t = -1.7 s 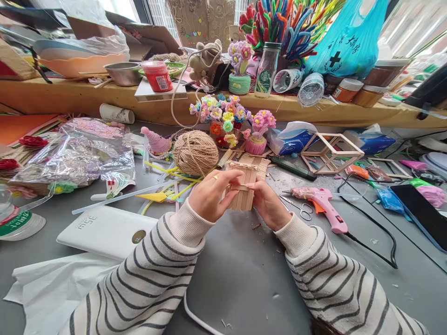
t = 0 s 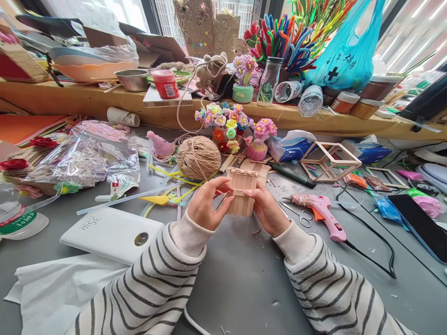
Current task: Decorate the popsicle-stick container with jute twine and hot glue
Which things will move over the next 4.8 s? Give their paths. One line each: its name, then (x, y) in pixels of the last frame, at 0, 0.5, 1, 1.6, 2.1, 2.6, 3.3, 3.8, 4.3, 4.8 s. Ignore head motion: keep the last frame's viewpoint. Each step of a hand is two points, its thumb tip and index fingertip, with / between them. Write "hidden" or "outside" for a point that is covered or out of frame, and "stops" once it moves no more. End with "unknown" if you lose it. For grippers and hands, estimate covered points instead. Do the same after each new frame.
left hand: (231, 197)/(231, 181) (228, 197)/(228, 185) (229, 192)/(235, 185) (232, 192)/(237, 184) (234, 191)/(238, 187) (236, 194)/(248, 190) (239, 188)/(245, 184) (236, 190)/(244, 187) (237, 191)/(240, 186) (238, 191)/(236, 188)

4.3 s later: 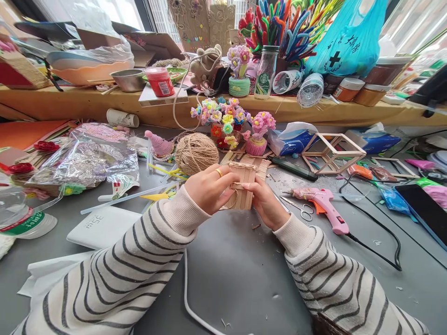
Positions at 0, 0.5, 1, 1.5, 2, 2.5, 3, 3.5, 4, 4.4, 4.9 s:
right hand: (242, 183)/(238, 169) (242, 183)/(238, 169) (242, 184)/(238, 168) (245, 182)/(239, 168) (247, 183)/(240, 171) (260, 177)/(264, 166) (237, 214)/(230, 212) (236, 210)/(232, 213) (238, 206)/(235, 211) (239, 210)/(238, 216) (243, 201)/(243, 206)

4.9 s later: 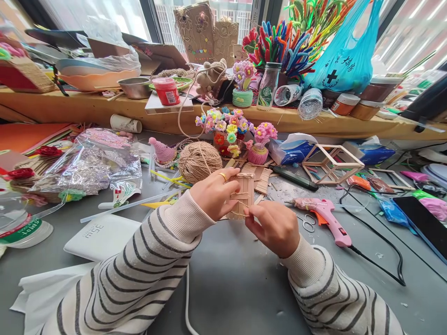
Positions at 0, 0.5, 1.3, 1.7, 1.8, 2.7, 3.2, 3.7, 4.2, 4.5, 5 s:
right hand: (248, 211)/(248, 217) (255, 204)/(253, 206) (246, 207)/(244, 208) (251, 205)/(248, 205) (252, 204)/(248, 205) (254, 204)/(251, 208) (254, 204)/(251, 208) (253, 204)/(251, 208) (250, 203)/(248, 199) (250, 203)/(248, 197) (250, 201)/(248, 195)

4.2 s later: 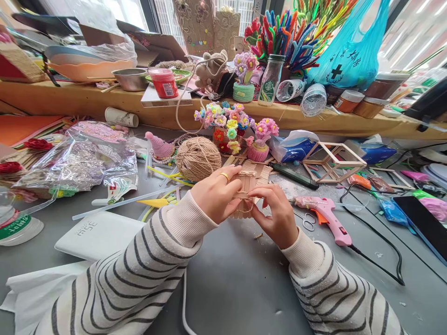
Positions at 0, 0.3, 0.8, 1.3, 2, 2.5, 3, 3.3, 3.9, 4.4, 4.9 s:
short piece of jute twine: (244, 201) (244, 201) (245, 201) (244, 200) (243, 200) (243, 200) (243, 200) (243, 200) (237, 203) (234, 205) (232, 205)
left hand: (241, 195)/(237, 191) (240, 196)/(237, 193) (240, 196)/(238, 192) (234, 197)/(237, 193) (229, 191)/(237, 192) (229, 190)/(237, 192) (229, 191)/(236, 192) stops
right hand: (250, 201)/(248, 197) (250, 201)/(248, 195) (250, 199)/(248, 193) (251, 198)/(249, 193) (252, 198)/(248, 191) (252, 197)/(248, 192) (251, 199)/(249, 192) (255, 199)/(250, 193) (249, 207)/(244, 205) (243, 214)/(237, 216) (240, 216)/(235, 217)

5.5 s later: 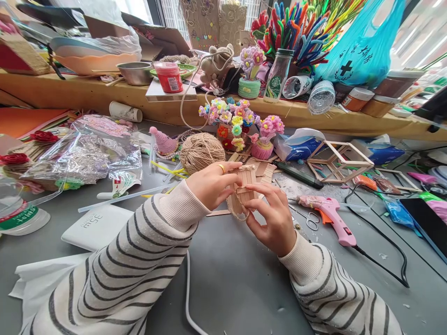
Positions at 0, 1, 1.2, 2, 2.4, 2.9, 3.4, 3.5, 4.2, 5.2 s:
short piece of jute twine: (238, 200) (240, 200) (240, 200) (241, 200) (241, 200) (242, 199) (243, 199) (244, 199) (246, 198) (250, 196)
left hand: (231, 188)/(240, 185) (234, 194)/(237, 188) (234, 193)/(237, 187) (234, 191)/(238, 189) (234, 191)/(239, 188) (234, 191)/(238, 186) (237, 193)/(238, 188) (237, 194)/(238, 188) (241, 195)/(241, 186) (243, 191)/(241, 188)
right hand: (248, 208)/(245, 209) (250, 208)/(247, 209) (250, 207)/(247, 208) (251, 208)/(249, 207) (250, 206)/(249, 206) (251, 206)/(249, 206) (252, 205)/(250, 205) (254, 205)/(251, 205) (255, 203)/(252, 203) (259, 196)/(257, 196)

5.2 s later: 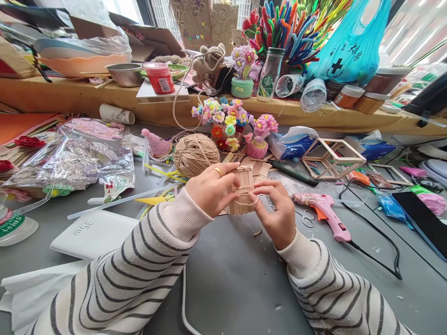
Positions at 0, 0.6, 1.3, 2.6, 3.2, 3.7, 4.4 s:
right hand: (253, 196)/(252, 196) (257, 193)/(256, 194) (257, 189)/(257, 190) (250, 187)/(250, 186) (251, 188)/(248, 190) (253, 189)/(248, 188) (256, 189)/(252, 189)

